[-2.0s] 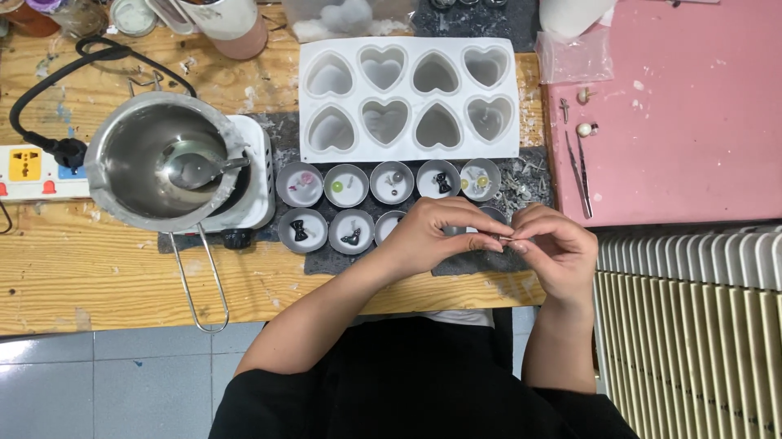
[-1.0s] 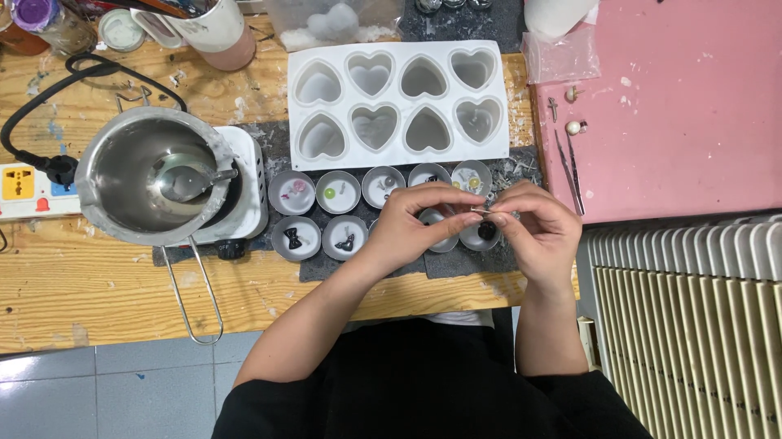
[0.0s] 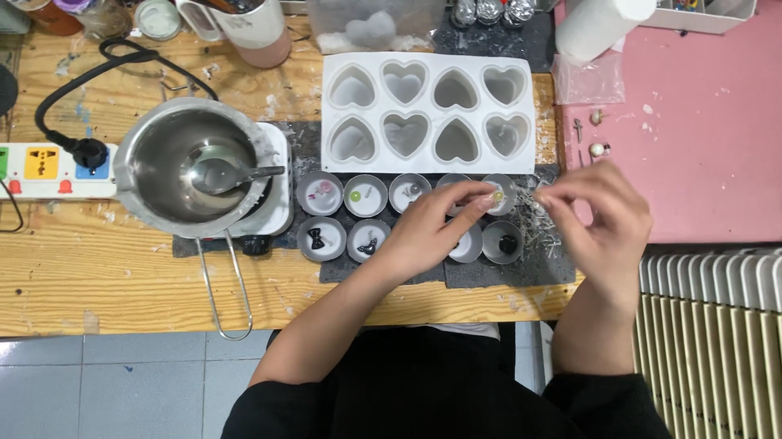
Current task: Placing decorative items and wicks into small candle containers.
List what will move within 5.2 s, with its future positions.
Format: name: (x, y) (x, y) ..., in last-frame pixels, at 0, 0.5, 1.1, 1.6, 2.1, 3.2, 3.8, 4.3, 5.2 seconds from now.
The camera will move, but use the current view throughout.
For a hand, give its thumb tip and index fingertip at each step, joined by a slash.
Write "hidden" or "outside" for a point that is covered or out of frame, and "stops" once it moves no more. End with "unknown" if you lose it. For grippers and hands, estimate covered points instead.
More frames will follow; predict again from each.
short candle wick with metal base: (528, 191) (383, 134) (348, 132) (348, 132) (349, 131) (350, 131) (351, 137) stops
left hand: (487, 205)/(493, 189) (453, 198)/(431, 169) (458, 203)/(431, 161) (457, 202)/(431, 159) (458, 201)/(432, 160) (460, 201)/(434, 162) (463, 199)/(441, 161) (489, 218)/(488, 182) (521, 229)/(530, 192)
right hand: (543, 195)/(547, 190) (392, 138)/(393, 129) (359, 134)/(354, 127) (357, 133)/(355, 129) (357, 132)/(354, 126) (358, 131)/(355, 123) (443, 125)/(441, 107) (561, 203)/(567, 194) (538, 197)/(542, 190)

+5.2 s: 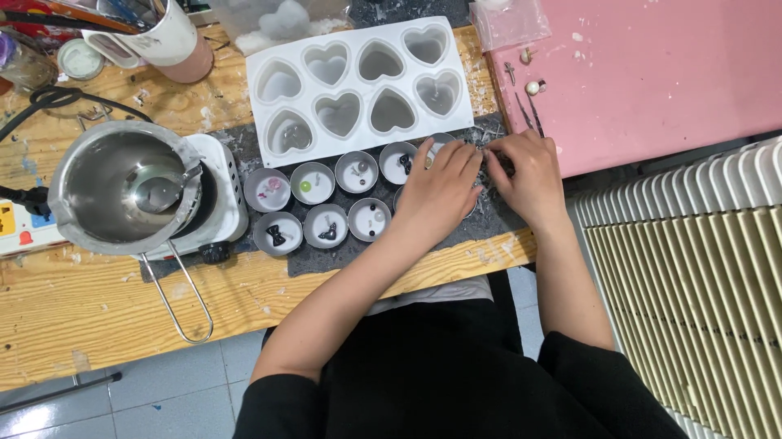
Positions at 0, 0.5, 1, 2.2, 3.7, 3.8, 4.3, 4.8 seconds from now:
short candle wick with metal base: hidden hidden (505, 149) (513, 164) (509, 179) (502, 181) (389, 117) (275, 69)
left hand: (476, 192)/(476, 154) (477, 170)/(476, 154) (498, 154)/(494, 150) (506, 178)/(507, 167) (499, 191)/(509, 170) (489, 198)/(499, 172) (398, 179)/(385, 148) (403, 174)/(385, 146)
right hand: (488, 157)/(490, 149) (494, 149)/(498, 145) (510, 157)/(512, 150) (517, 162)/(520, 159) (522, 187)/(527, 179) (514, 189)/(519, 182) (409, 118)/(406, 107) (281, 63)/(282, 58)

